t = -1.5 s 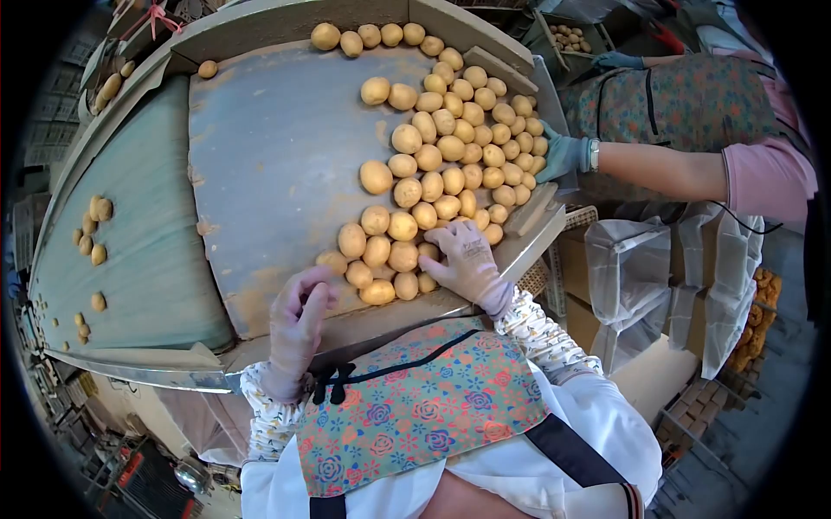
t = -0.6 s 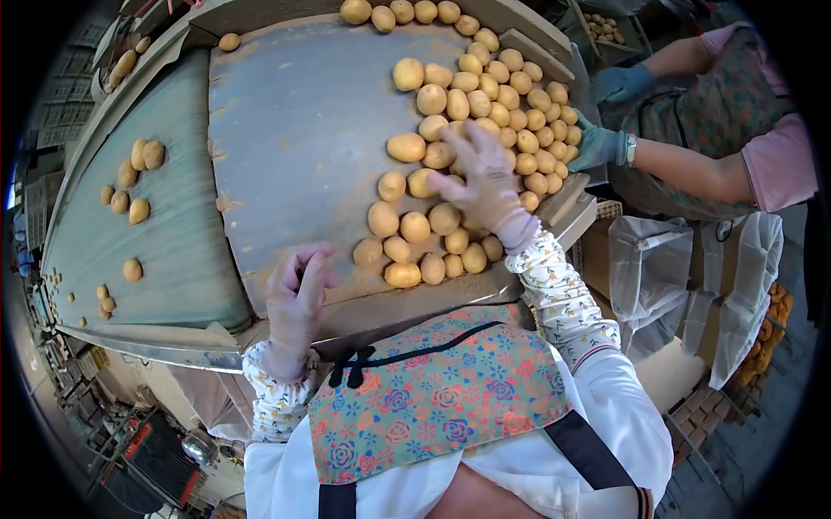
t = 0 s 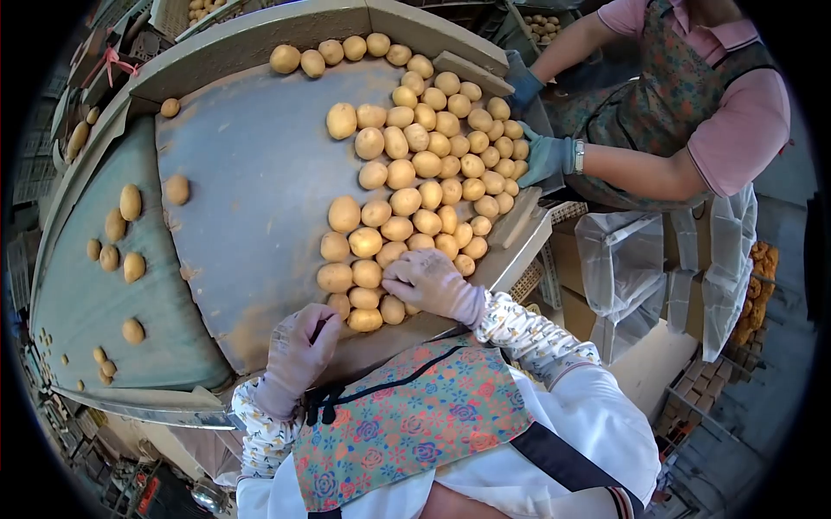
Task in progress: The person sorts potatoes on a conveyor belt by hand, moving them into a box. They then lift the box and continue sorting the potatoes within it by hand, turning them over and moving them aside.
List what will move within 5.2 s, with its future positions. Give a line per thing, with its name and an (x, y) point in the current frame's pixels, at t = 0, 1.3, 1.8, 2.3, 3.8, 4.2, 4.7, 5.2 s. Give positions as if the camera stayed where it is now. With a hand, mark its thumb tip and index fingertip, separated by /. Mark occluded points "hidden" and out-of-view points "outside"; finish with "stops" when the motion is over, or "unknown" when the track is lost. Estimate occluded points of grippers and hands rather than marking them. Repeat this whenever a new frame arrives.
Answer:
white-lined cardboard box of potatoes: (532, 110) (532, 110) (532, 110) (532, 110) (549, 190) (540, 208) (556, 271) (558, 320)
left hand: (334, 322)/(329, 321) (342, 335)/(338, 331) (339, 337)/(334, 332) (364, 354)/(357, 358) (483, 196)/(490, 219) (487, 222)/(487, 238) (486, 302)/(486, 322) (516, 392)/(514, 406)
right hand: (389, 284)/(392, 278) (392, 152)/(400, 126) (398, 250)/(394, 207) (498, 261)/(503, 239) (559, 188)/(565, 192) (550, 202)/(541, 207) (546, 284)/(542, 296) (562, 363)/(559, 364)

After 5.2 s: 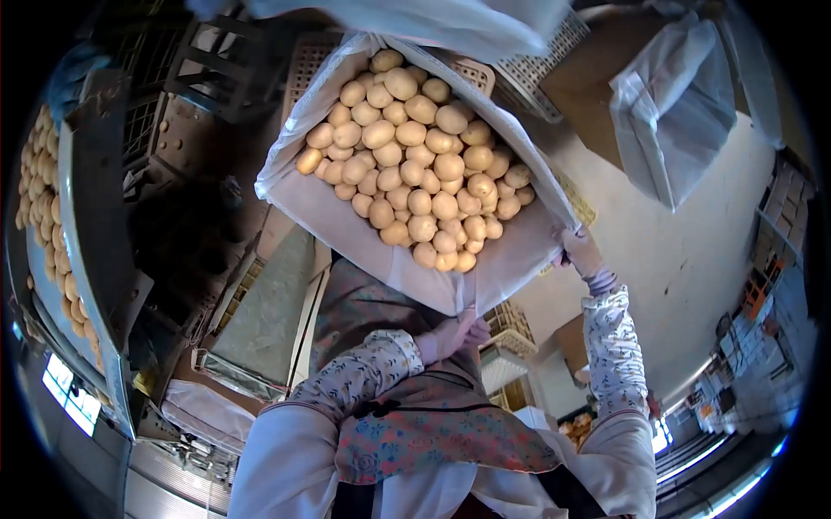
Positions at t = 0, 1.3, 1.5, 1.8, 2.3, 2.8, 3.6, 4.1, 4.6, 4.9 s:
white-lined cardboard box of potatoes: (415, 169) (417, 196) (418, 194) (416, 193) (415, 189) (417, 189) (418, 193) (421, 191) (422, 188) (410, 177)
round yellow potato: hidden hidden hidden hidden hidden hidden (436, 233) (437, 234) (429, 242) (377, 236)
left hand: (476, 308)/(485, 330) (293, 244)/(295, 249) (296, 237)/(294, 242) (296, 234)/(295, 246) (299, 234)/(299, 244) (300, 238)/(300, 239) (299, 239)/(300, 243) (299, 240)/(302, 242) (304, 237)/(296, 237) (343, 267)/(324, 197)
right hand: (558, 233)/(552, 237) (316, 207)/(326, 176) (386, 243)/(390, 220) (418, 232)/(435, 200) (453, 202)/(471, 177) (453, 216)/(474, 193) (439, 243)/(454, 226) (451, 269)/(476, 243) (411, 245)/(436, 232) (354, 250)/(383, 212)

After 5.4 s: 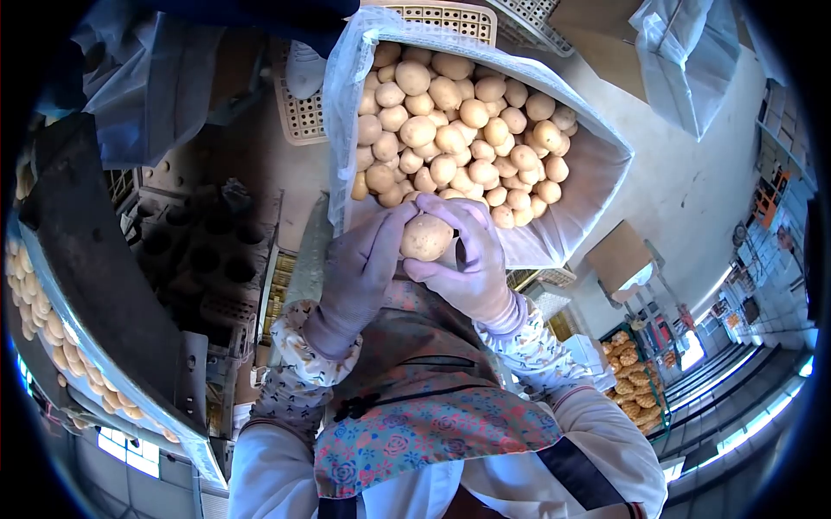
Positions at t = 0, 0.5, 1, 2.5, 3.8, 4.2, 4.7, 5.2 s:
round yellow potato: (426, 237) (422, 231) (407, 241) (295, 445) hidden hidden hidden hidden
left hand: (403, 231)/(410, 202) (438, 256)/(406, 195) (403, 251)/(384, 193) (320, 474)/(268, 422) (87, 461)/(77, 434) (164, 442)/(134, 434) (158, 384)/(102, 400) (162, 372)/(107, 387)
right hand: (408, 268)/(425, 201) (418, 253)/(424, 199) (402, 262)/(401, 210) (323, 447)/(267, 438) (130, 424)/(108, 424) (304, 312)/(282, 277) (457, 131)/(482, 91) (385, 147)/(381, 111)

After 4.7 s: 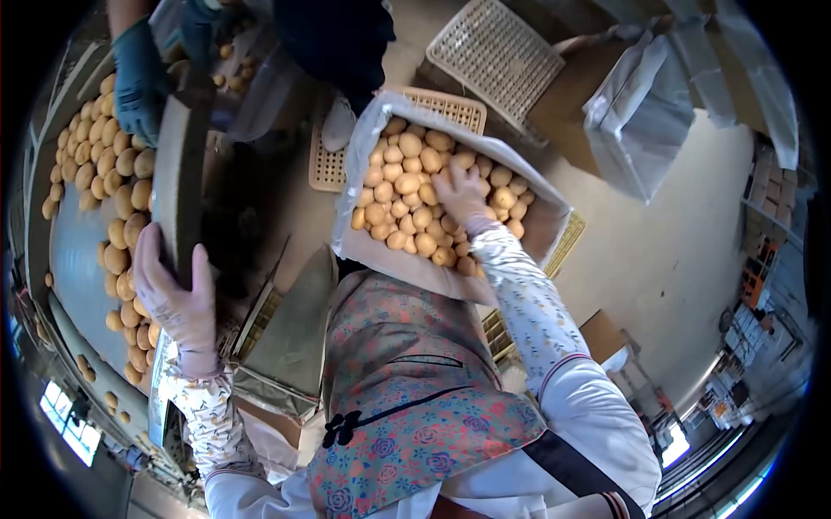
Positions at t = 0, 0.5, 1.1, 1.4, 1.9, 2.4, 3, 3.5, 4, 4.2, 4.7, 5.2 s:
white-lined cardboard box of potatoes: (444, 201) (444, 201) (444, 201) (444, 201) (444, 201) (444, 201) (444, 201) (447, 200) (445, 207) (444, 210) (475, 176) (448, 211)
left hand: (193, 247)/(151, 225) (198, 245)/(160, 223) (333, 290)/(337, 245) (402, 252)/(405, 222) (407, 246)/(403, 222) (405, 251)/(392, 239) (382, 281)/(373, 285) (359, 242)/(357, 264) (353, 238)/(356, 255) (349, 234)/(346, 250) (375, 192)/(377, 208) (350, 241)/(341, 263)
right hand: (434, 184)/(456, 160) (384, 183)/(386, 158) (430, 253)/(440, 236) (428, 186)/(436, 161) (458, 232)/(465, 215) (448, 258)/(461, 240) (441, 301)/(453, 274) (521, 282)/(555, 274) (496, 302)/(489, 314) (488, 304)/(478, 308) (525, 284)/(518, 291) (491, 302)/(480, 306)

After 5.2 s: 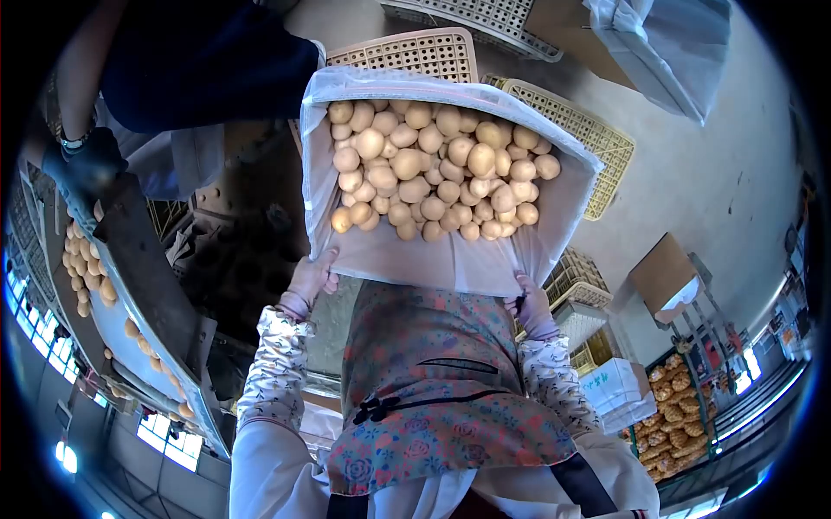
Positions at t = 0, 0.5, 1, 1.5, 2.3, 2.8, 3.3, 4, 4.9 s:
white-lined cardboard box of potatoes: (441, 179) (445, 185) (446, 191) (447, 186) (436, 163) (436, 163) (434, 165) (430, 164) (398, 178)
oval yellow potato: hidden hidden hidden hidden hidden hidden hidden (335, 185) (361, 259)
left hand: (335, 248)/(334, 270) (327, 102)/(296, 110) (311, 154)/(298, 163) (308, 146)/(299, 149) (303, 99)/(290, 105) (297, 103)/(289, 103) (299, 100)/(290, 102) (299, 100)/(293, 100) (311, 242)/(317, 241)
right hand: (520, 273)/(510, 277) (570, 154)/(587, 152) (585, 164)/(592, 167) (576, 178)/(588, 178) (572, 106)/(580, 115) (569, 107)/(581, 116) (364, 207)/(378, 163) (334, 206)/(335, 183) (354, 276)/(354, 235)

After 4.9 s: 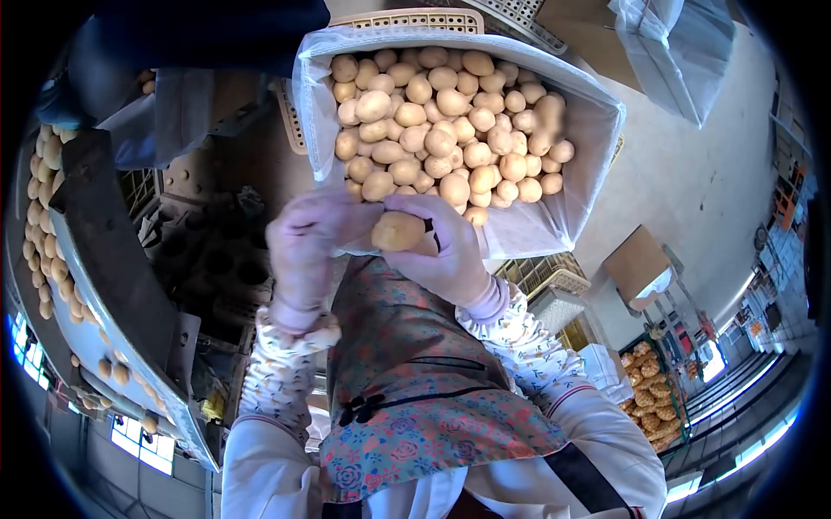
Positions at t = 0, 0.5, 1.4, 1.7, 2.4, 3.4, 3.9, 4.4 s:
white-lined cardboard box of potatoes: (452, 140) (456, 140) (474, 129) (468, 145) (460, 154) (476, 150) (471, 143) (476, 142)
oval yellow potato: (399, 232) (429, 148) hidden hidden hidden hidden hidden hidden
left hand: (340, 209)/(344, 209) (346, 237)/(344, 232) (334, 198)/(338, 218) (344, 215)/(349, 236) (343, 226)/(343, 231) (404, 49)/(376, 35) stops
right hand: (389, 252)/(395, 202) (444, 214)/(474, 161) (573, 242)/(563, 252) (544, 250)/(538, 260) (541, 256)/(549, 252) (385, 183)/(385, 150) (440, 141)/(463, 111) (381, 125)/(390, 87)

